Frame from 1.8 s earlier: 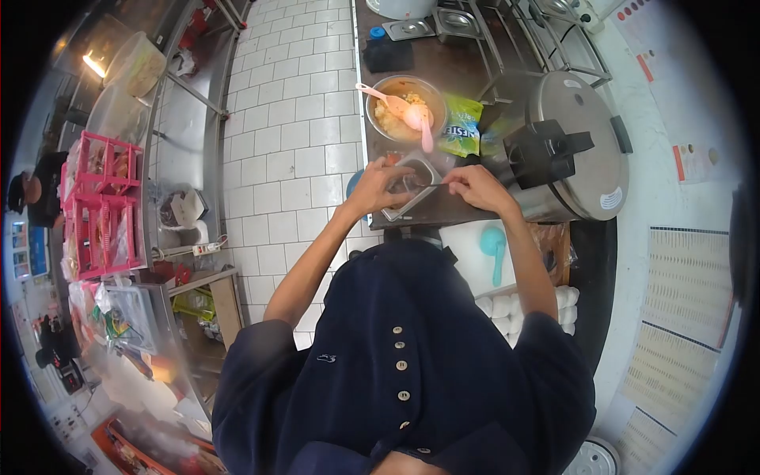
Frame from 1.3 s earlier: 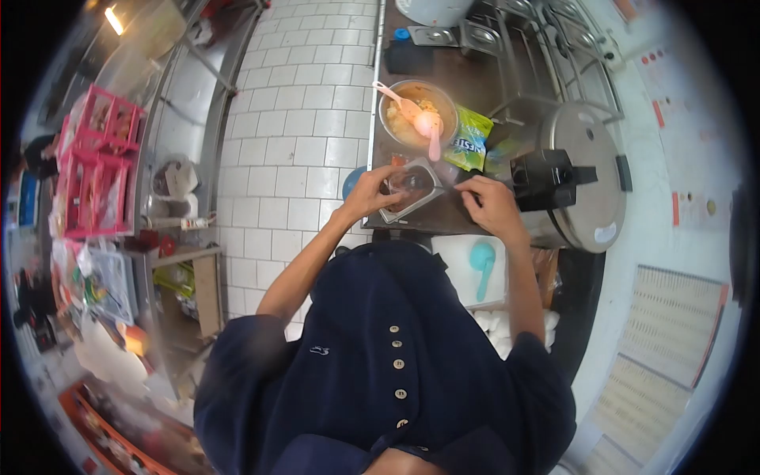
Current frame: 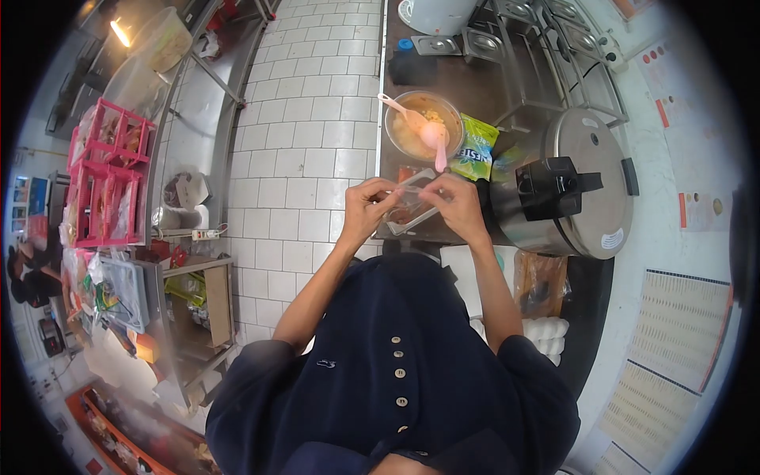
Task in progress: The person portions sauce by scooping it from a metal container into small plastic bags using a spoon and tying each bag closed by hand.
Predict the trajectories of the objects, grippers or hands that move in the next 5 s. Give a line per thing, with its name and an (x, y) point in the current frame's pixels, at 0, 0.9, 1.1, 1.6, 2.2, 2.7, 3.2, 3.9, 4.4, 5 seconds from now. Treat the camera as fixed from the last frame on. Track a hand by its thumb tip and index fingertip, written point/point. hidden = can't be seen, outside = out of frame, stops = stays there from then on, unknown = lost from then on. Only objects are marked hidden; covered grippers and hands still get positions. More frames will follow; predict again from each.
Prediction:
small clear plastic bag: (410, 199) (465, 216) hidden hidden hidden hidden hidden hidden hidden hidden
small clear plastic bag: hidden hidden hidden (458, 191) (379, 233) (328, 254) (310, 268) (297, 262) (298, 269) (305, 260)
left hand: (399, 194)/(399, 192) (373, 217)/(373, 209) (370, 223)/(371, 218) (383, 227)/(384, 225) (375, 232)/(377, 233) (320, 250)/(322, 250) (309, 273)/(304, 272) (293, 277)/(297, 282) (301, 283)/(303, 278) (294, 253)/(295, 248)
right hand: (424, 196)/(428, 192) (470, 206)/(475, 200) (448, 203)/(450, 196) (455, 208)/(457, 204) (383, 234)/(388, 230) (327, 261)/(324, 249) (316, 268)/(315, 264) (295, 253)/(309, 257) (300, 265)/(311, 263) (307, 256)/(315, 253)

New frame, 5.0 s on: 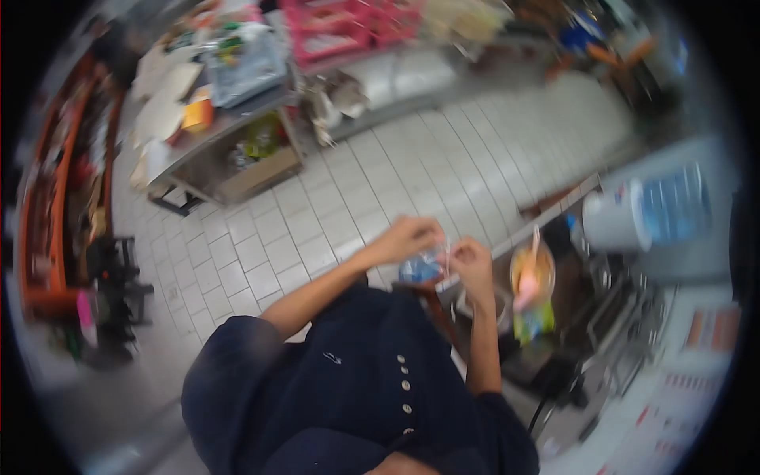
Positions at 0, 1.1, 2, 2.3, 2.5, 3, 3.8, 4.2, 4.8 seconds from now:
small dark metal spoon: hidden (490, 307) (473, 315) (474, 319) (477, 326) (477, 327) (484, 327) (490, 326) (498, 325)
small clear plastic bag: (437, 255) (461, 286) (461, 291) (461, 289) (461, 290) (462, 289) (460, 282) (467, 262) (489, 306)
left hand: (439, 244)/(440, 242) (471, 276)/(470, 284) (472, 287)/(468, 292) (475, 282)/(471, 290) (475, 282)/(471, 291) (476, 281)/(471, 290) (474, 271)/(471, 278) (474, 270)/(473, 263) (486, 316)/(496, 302)
right hand: (443, 255)/(450, 262) (491, 313)/(488, 311) (477, 323)/(473, 320) (476, 328)/(473, 327) (475, 339)/(471, 337) (473, 342)/(472, 336) (481, 343)/(480, 338) (487, 339)/(483, 337) (498, 337)/(495, 333)

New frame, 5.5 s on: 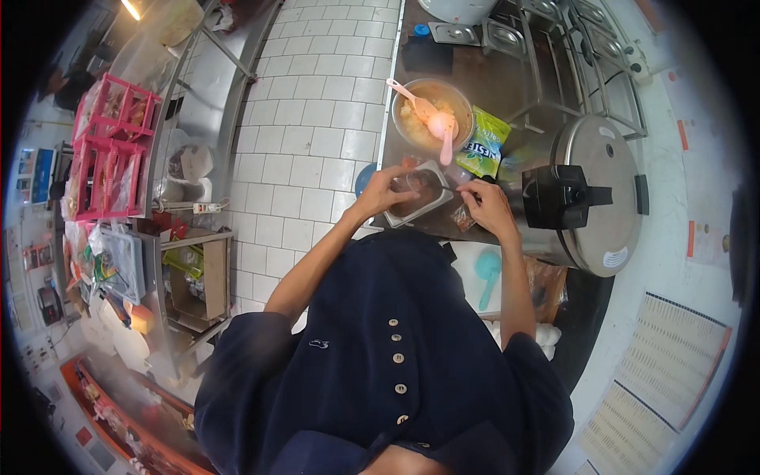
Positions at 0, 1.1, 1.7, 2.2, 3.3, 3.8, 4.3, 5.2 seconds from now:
small clear plastic bag: (406, 186) (406, 182) (401, 172) (406, 180) (466, 221) (453, 215) stops
small clear plastic bag: hidden hidden hidden hidden hidden hidden (460, 180) (394, 218)
left hand: (417, 198)/(414, 174) (416, 194)/(414, 164) (407, 181)/(396, 152) (399, 169)/(401, 166) (385, 187)/(388, 180) (364, 201)/(365, 200) (355, 207)/(357, 207) (393, 218)/(393, 213)
right hand: (464, 195)/(461, 190) (476, 198)/(472, 193) (414, 176)/(416, 169) (419, 172)/(420, 164) (483, 219)/(480, 219) (458, 181)/(463, 172) (462, 182)/(462, 176) (397, 214)/(402, 211)

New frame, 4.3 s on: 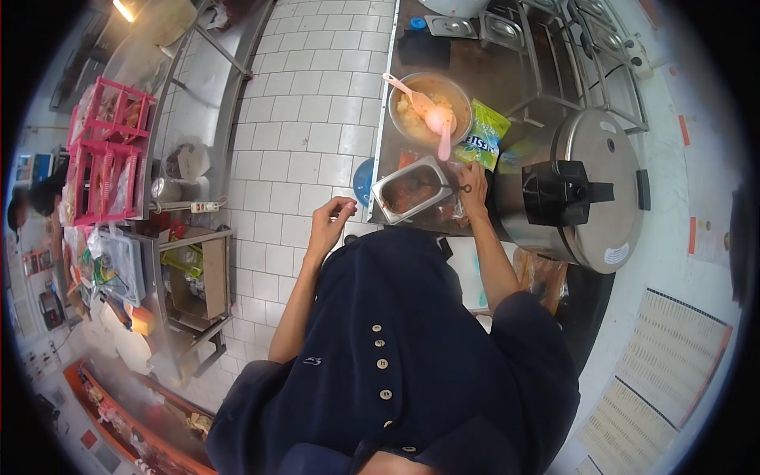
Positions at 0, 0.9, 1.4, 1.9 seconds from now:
small clear plastic bag: (458, 175) (392, 216) (348, 218) (327, 230)
left hand: (352, 204)/(354, 204) (390, 215)/(390, 211) (344, 218)/(343, 216) (310, 223)/(309, 221)
right hand: (461, 177)/(460, 171) (395, 211)/(400, 208) (354, 219)/(359, 215) (337, 216)/(351, 222)

